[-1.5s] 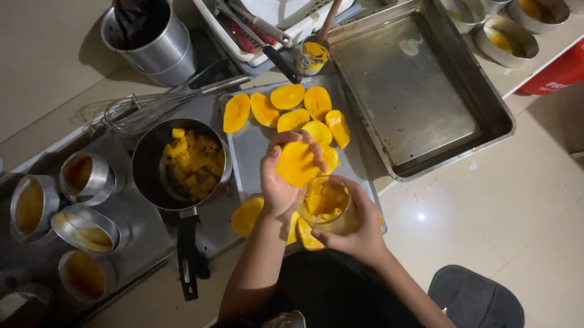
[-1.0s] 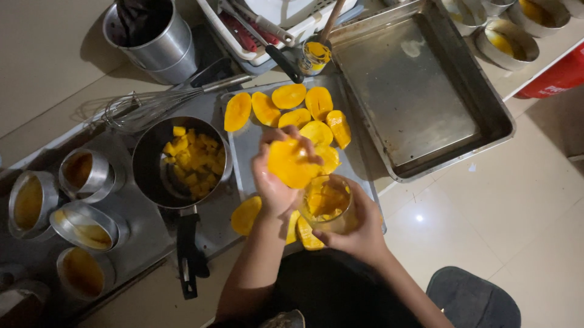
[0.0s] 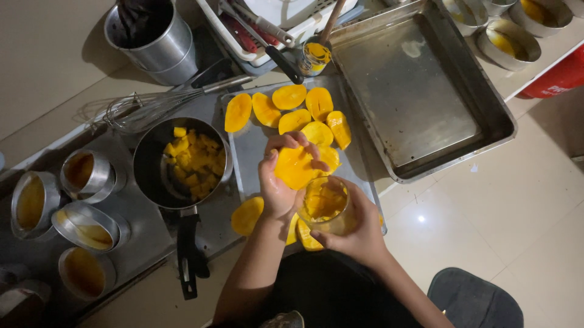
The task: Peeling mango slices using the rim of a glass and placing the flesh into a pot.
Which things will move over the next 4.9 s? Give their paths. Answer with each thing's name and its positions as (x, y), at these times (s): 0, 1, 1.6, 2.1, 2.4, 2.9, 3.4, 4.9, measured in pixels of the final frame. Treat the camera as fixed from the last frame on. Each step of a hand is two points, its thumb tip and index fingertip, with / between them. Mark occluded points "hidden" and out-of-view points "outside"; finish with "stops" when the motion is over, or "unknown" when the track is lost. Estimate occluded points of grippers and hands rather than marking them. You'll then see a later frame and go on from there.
clear drinking glass: (328, 205) (324, 189) (325, 190) (327, 195) (328, 202) (318, 200) (327, 191) (442, 257)
rounded mango slice: (297, 167) (308, 182) (307, 181) (313, 188) (311, 192) (306, 197) (305, 197) hidden
narrow mango slice: (339, 129) (339, 129) (339, 129) (339, 129) (339, 129) (339, 129) (339, 129) (355, 136)
left hand: (274, 153)/(293, 147) (301, 168)/(319, 167) (294, 173)/(312, 157) (320, 162)/(337, 161) (310, 164)/(334, 166) (305, 165)/(328, 172) (301, 160)/(325, 165) (343, 136)/(344, 123)
right hand: (314, 234)/(332, 180) (314, 215)/(326, 169) (311, 215)/(330, 165) (311, 223)/(332, 167) (310, 227)/(334, 174) (307, 226)/(332, 176) (314, 211)/(338, 168) (429, 260)/(458, 241)

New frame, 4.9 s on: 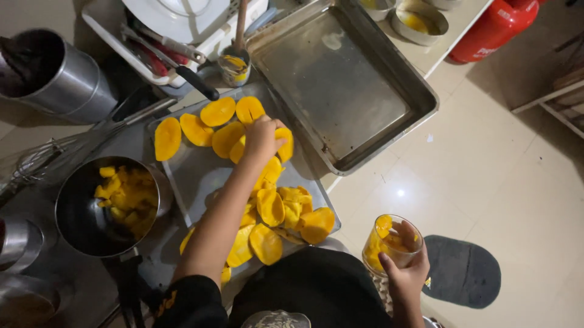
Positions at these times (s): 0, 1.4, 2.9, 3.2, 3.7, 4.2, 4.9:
clear drinking glass: (392, 244) (297, 229) (284, 239) (279, 234) (286, 226) (284, 218) (283, 229)
narrow mango slice: (284, 144) (249, 199) (216, 220) (212, 224) (226, 225) (234, 231) (243, 243)
left hand: (284, 142)/(282, 129) (235, 167)/(237, 157) (215, 184)/(240, 177) (217, 188)/(239, 179) (236, 192)/(257, 186) (248, 203)/(270, 191) (264, 199)/(288, 192)
right hand: (380, 251)/(405, 225) (285, 257)/(305, 204) (272, 268)/(291, 211) (267, 266)/(284, 207) (272, 255)/(287, 201) (272, 247)/(289, 193) (269, 258)/(292, 200)

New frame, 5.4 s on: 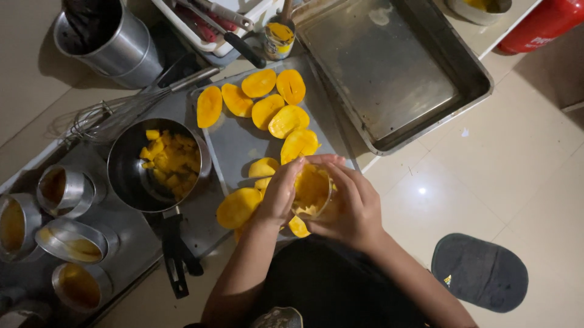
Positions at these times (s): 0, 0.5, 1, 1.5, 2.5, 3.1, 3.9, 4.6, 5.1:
clear drinking glass: (315, 191) (315, 177) (325, 172) (329, 166) (328, 191) (323, 191) (316, 190) (339, 172) (322, 174)
narrow mango slice: (300, 187) (300, 177) (308, 178) (304, 172) hidden (270, 174) (294, 183) (315, 164) (291, 179)
left hand: (299, 158)/(333, 161) (292, 159)/(312, 153) (295, 157)/(314, 143) (309, 175)/(309, 147) (299, 196)/(308, 165) (235, 164)/(262, 137) (275, 172)/(297, 157) (284, 183)/(304, 153) (295, 157)/(297, 141)
right hand: (306, 215)/(331, 166) (302, 199)/(323, 153) (312, 185)/(329, 154) (315, 180)/(330, 152) (329, 181)/(325, 169) (310, 221)/(332, 167) (311, 215)/(325, 166) (320, 189)/(347, 147) (307, 196)/(339, 147)

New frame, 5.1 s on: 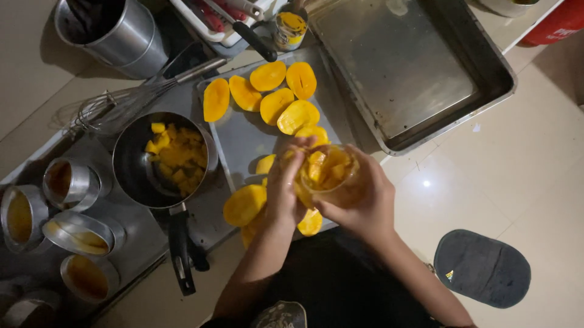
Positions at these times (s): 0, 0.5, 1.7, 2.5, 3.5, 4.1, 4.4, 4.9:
clear drinking glass: (332, 176) (320, 197) (403, 147) (245, 166) (142, 133) (142, 144) (158, 152) (183, 113)
narrow mango slice: (299, 180) (292, 172) (293, 175) hidden (301, 160) stops
left hand: (303, 157)/(305, 140) (256, 169)/(287, 161) (290, 180)/(292, 145) (179, 182)/(184, 163) (120, 177)/(120, 161) (83, 177)/(129, 147) (123, 161)/(159, 141) (145, 165)/(141, 168)
right hand: (316, 199)/(350, 148) (308, 229)/(329, 166) (399, 153)/(421, 123) (243, 194)/(238, 132) (140, 156)/(136, 139) (139, 160)/(133, 149) (156, 168)/(149, 160) (182, 133)/(183, 115)

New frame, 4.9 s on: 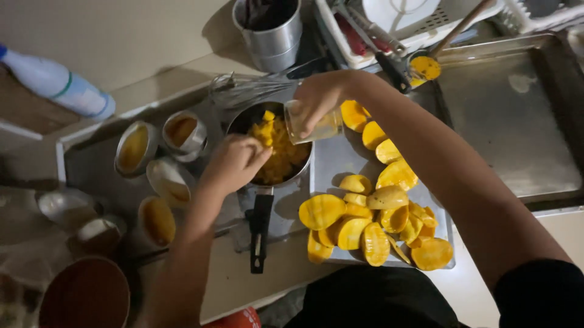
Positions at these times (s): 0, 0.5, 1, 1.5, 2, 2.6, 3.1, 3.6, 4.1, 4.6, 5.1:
clear drinking glass: (313, 120) (467, 150) (496, 288) (455, 261) (460, 254) (431, 236) (413, 236) (419, 238) (419, 240) (425, 245) (424, 242)
wide mango slice: (398, 176) (398, 176) (398, 176) (408, 185) (357, 149) (398, 171) (400, 172) (395, 172) (411, 178) (393, 170) (401, 174)
left hand: (270, 153)/(260, 154) (306, 149)/(298, 146) (411, 168)/(407, 158) (400, 189)/(410, 171) (362, 140)/(364, 128) (374, 148)/(401, 134) (374, 154)/(412, 141) (375, 158)/(397, 136) (387, 167)/(415, 144) (366, 156)/(391, 133) (366, 150)/(409, 135)
right hand: (309, 137)/(307, 121) (476, 162)/(459, 124) (531, 294)/(503, 270) (470, 263)/(456, 241) (475, 256)/(459, 233) (448, 246)/(429, 207) (406, 254)/(418, 210) (412, 257)/(423, 210) (413, 258)/(422, 210) (417, 264)/(426, 215) (416, 262)/(427, 213)

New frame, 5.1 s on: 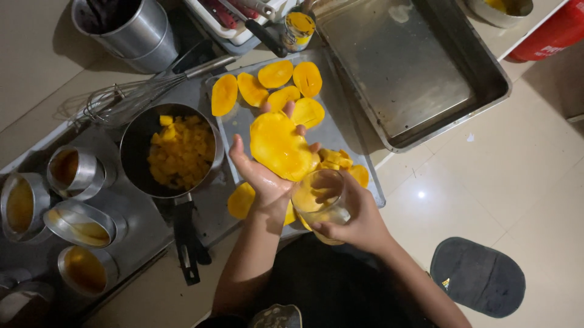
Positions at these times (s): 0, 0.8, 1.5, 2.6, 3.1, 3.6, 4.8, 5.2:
clear drinking glass: (323, 204) (323, 202) (321, 200) (320, 197) (321, 189) (324, 182) stops
wide mango slice: (280, 147) (272, 142) (285, 152) (290, 152) (295, 152) (302, 155) (296, 160) (295, 160)
left hand: (235, 135)/(273, 106) (234, 131)/(270, 107) (246, 152)/(290, 122) (265, 152)/(292, 126) (275, 156)/(301, 127) (283, 158)/(304, 130) (275, 149)/(298, 136) (276, 147)/(303, 137)
right hand: (317, 225)/(322, 175) (318, 227)/(323, 173) (313, 222)/(321, 171) (313, 217)/(320, 167) (310, 209)/(322, 161) (311, 206)/(326, 152) (311, 207)/(323, 159) (308, 206)/(318, 156)

